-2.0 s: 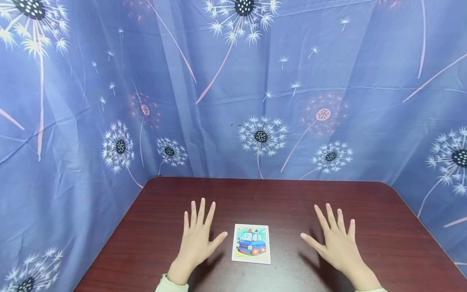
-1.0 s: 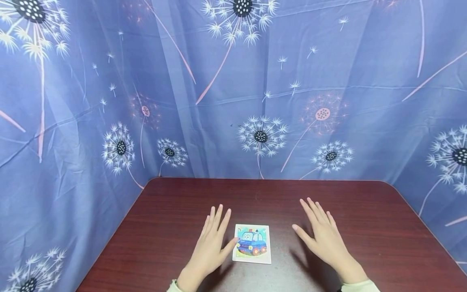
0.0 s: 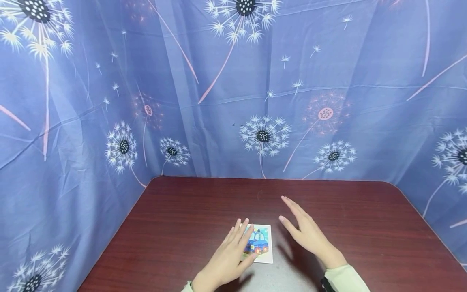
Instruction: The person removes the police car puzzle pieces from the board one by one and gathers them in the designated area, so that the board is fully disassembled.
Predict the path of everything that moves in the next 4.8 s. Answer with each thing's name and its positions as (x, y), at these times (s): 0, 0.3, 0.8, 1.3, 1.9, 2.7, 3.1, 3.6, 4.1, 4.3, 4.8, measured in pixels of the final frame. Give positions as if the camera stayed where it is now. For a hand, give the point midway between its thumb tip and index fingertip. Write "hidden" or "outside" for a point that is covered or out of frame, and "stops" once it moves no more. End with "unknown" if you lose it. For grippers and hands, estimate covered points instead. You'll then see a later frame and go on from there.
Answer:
left hand: (257, 239) (263, 247) (267, 256) (267, 263) stops
right hand: (284, 207) (278, 207) (270, 209) (262, 212) (249, 220) (246, 230) (247, 232) (247, 231) (246, 229) (245, 229) (251, 224)

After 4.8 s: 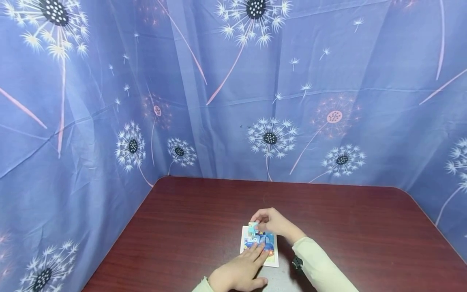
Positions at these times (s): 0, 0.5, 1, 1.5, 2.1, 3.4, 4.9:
turquoise corner puzzle piece: (253, 228) (267, 220) (281, 217) (285, 218) stops
right hand: (257, 226) (269, 219) (283, 215) (288, 217) (287, 218) (275, 213) (259, 235)

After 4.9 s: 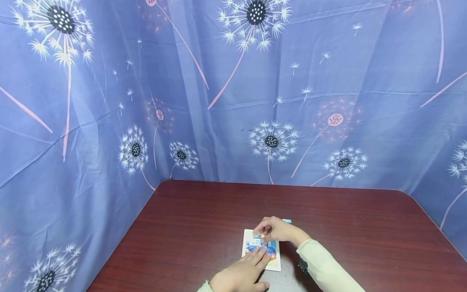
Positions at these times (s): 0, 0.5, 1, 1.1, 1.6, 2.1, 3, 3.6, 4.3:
puzzle piece with siren lights: (259, 236) (260, 237) (260, 236) (260, 236) (260, 236) (262, 235) (279, 221) (298, 221) (302, 223)
right hand: (260, 238) (261, 239) (261, 238) (262, 238) (262, 234) (262, 233) (282, 218) (300, 219) (304, 222)

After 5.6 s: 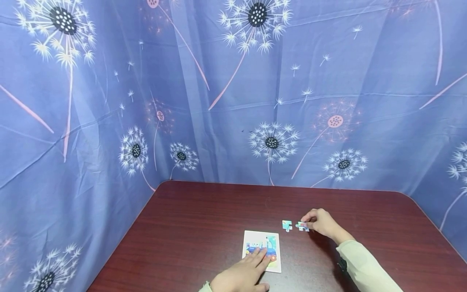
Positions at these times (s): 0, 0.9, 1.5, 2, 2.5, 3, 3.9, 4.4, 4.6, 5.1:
light blue corner puzzle piece: (271, 240) (271, 240) (271, 240) (271, 240) (272, 240) (272, 238) (271, 237) (283, 229) (289, 225) (305, 220)
right hand: (305, 225) (294, 219) (274, 229) (270, 239) (271, 244) (271, 239) (273, 234) (284, 226) (291, 222) (307, 217)

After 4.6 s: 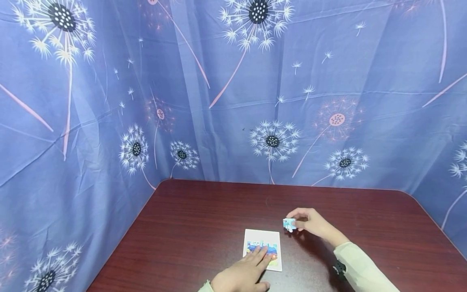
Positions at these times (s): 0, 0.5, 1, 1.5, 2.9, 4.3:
light blue corner puzzle piece: (290, 224) (306, 219) (318, 223) (321, 226) stops
right hand: (292, 221) (308, 216) (321, 221) (324, 225) (323, 221) (276, 223)

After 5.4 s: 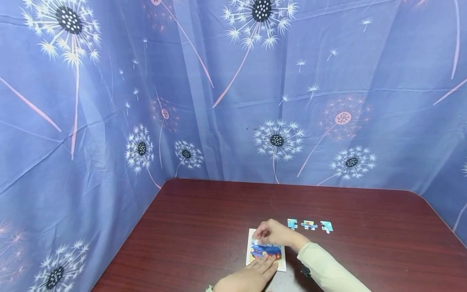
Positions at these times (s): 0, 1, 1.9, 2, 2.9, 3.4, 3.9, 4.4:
dark blue car hood puzzle piece: (257, 248) (257, 247) (257, 245) (257, 245) (280, 234) (295, 233) (295, 238) (296, 237)
right hand: (260, 241) (260, 243) (259, 241) (260, 240) (282, 229) (296, 228) (296, 234) (296, 233)

